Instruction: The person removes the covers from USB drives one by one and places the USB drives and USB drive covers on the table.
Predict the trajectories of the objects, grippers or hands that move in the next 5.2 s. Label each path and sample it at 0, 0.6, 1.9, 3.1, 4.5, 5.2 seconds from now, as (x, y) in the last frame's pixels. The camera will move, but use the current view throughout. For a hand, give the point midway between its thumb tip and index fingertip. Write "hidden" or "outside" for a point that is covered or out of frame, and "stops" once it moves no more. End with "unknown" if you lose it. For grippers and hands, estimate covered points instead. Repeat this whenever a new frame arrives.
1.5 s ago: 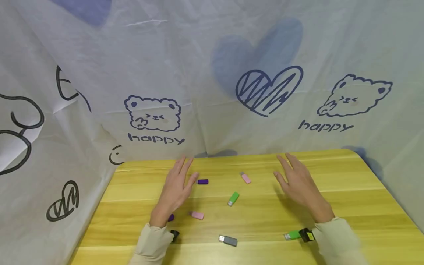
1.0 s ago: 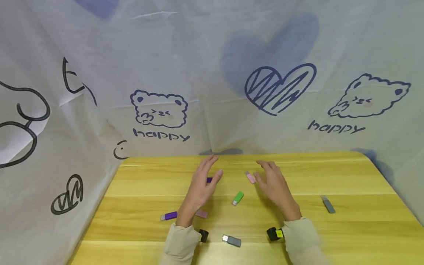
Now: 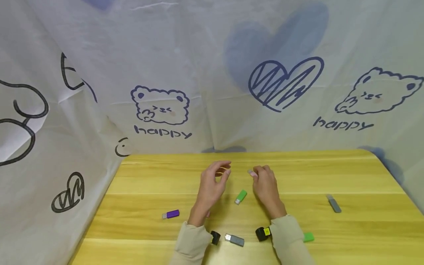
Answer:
pink USB drive: (254, 174) (253, 169) (236, 172) (243, 168) stops
clear USB cover: (250, 172) (249, 166) (232, 169) (218, 163) (222, 167) (223, 168)
left hand: (228, 165) (229, 165) (229, 165) (216, 161) (219, 164) (220, 165)
right hand: (250, 170) (247, 166) (233, 169) (240, 167) (237, 163) (247, 163)

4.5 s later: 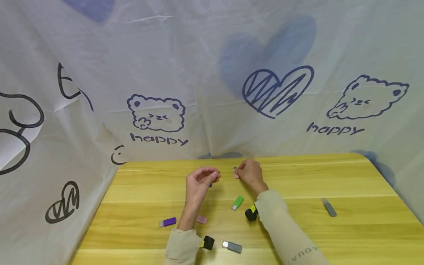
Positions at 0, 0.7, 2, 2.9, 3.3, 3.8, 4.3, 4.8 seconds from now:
clear USB cover: (219, 172) (219, 174) (229, 175) stops
clear USB cover: (234, 208) (234, 208) (234, 208) (234, 208) (234, 208) (236, 211) (234, 209) (233, 198)
left hand: (215, 170) (216, 170) (228, 171) (224, 170) (220, 171) (221, 178) stops
right hand: (234, 169) (243, 168) (252, 177) (248, 181) (241, 188) (234, 202) (235, 204) (235, 196)

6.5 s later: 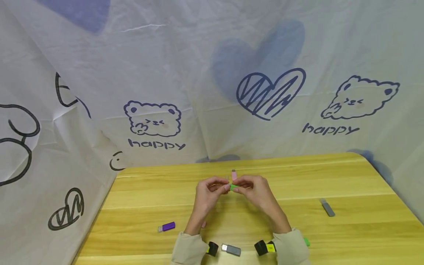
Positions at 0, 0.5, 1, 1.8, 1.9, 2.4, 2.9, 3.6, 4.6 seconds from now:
green USB drive: (234, 187) (233, 187) (233, 187) (250, 181) (252, 180) (252, 174) stops
clear USB cover: (229, 186) (228, 186) (228, 186) (216, 180) (215, 180) (217, 183) (219, 185) (218, 185) (238, 174)
left hand: (227, 182) (226, 181) (226, 181) (214, 177) (214, 177) (216, 180) (217, 182) (216, 182) (234, 171)
right hand: (230, 183) (230, 183) (231, 184) (246, 178) (249, 177) (249, 167) (248, 169) (249, 168) (276, 179)

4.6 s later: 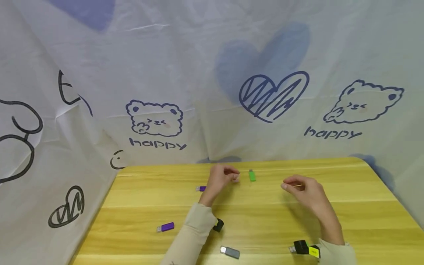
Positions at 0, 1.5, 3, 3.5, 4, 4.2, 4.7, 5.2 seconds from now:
gray USB drive: (328, 212) (328, 212) hidden (314, 193) (297, 182) (288, 179) (269, 177) (244, 185)
clear USB cover: (324, 205) (324, 205) hidden (311, 191) (294, 180) (285, 177) (265, 175) (241, 183)
left hand: (235, 172) (241, 169) (214, 174) (217, 176) (220, 177) (221, 177) (226, 178) (233, 180)
right hand: (277, 181) (313, 182) unknown

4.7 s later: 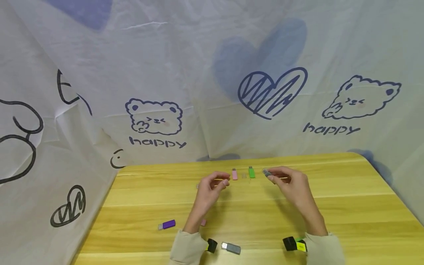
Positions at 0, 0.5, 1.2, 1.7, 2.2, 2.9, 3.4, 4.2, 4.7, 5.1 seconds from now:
gray USB drive: (268, 174) (244, 182) (240, 185) (240, 186) (247, 183) (235, 180) (219, 170) (215, 176) stops
clear USB cover: (265, 172) (241, 180) (236, 183) (236, 184) (225, 177) (203, 174) (202, 173) (201, 174) (202, 174) (205, 177)
left hand: (226, 176) (233, 178) (234, 179) (234, 180) (221, 175) (202, 171) (200, 171) (200, 172) (200, 173) (204, 174)
right hand: (264, 172) (243, 180) (239, 182) (239, 183) (245, 181) (232, 177) (217, 166) (215, 170) (218, 167) (229, 173)

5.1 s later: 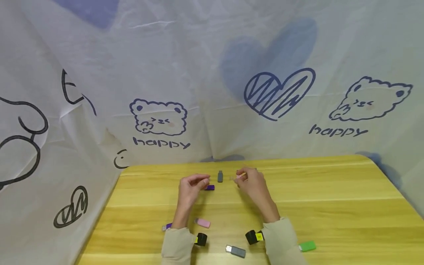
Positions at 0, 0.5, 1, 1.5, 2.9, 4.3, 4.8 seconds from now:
purple USB drive: (209, 188) (209, 188) (209, 188) (209, 188) (206, 187) (211, 180) (230, 179)
left hand: (208, 175) (211, 172) (211, 173) (210, 170) (185, 170) (186, 171) (196, 172)
right hand: (233, 175) (240, 178) (244, 178) (244, 179) (205, 184) (210, 179) (225, 176)

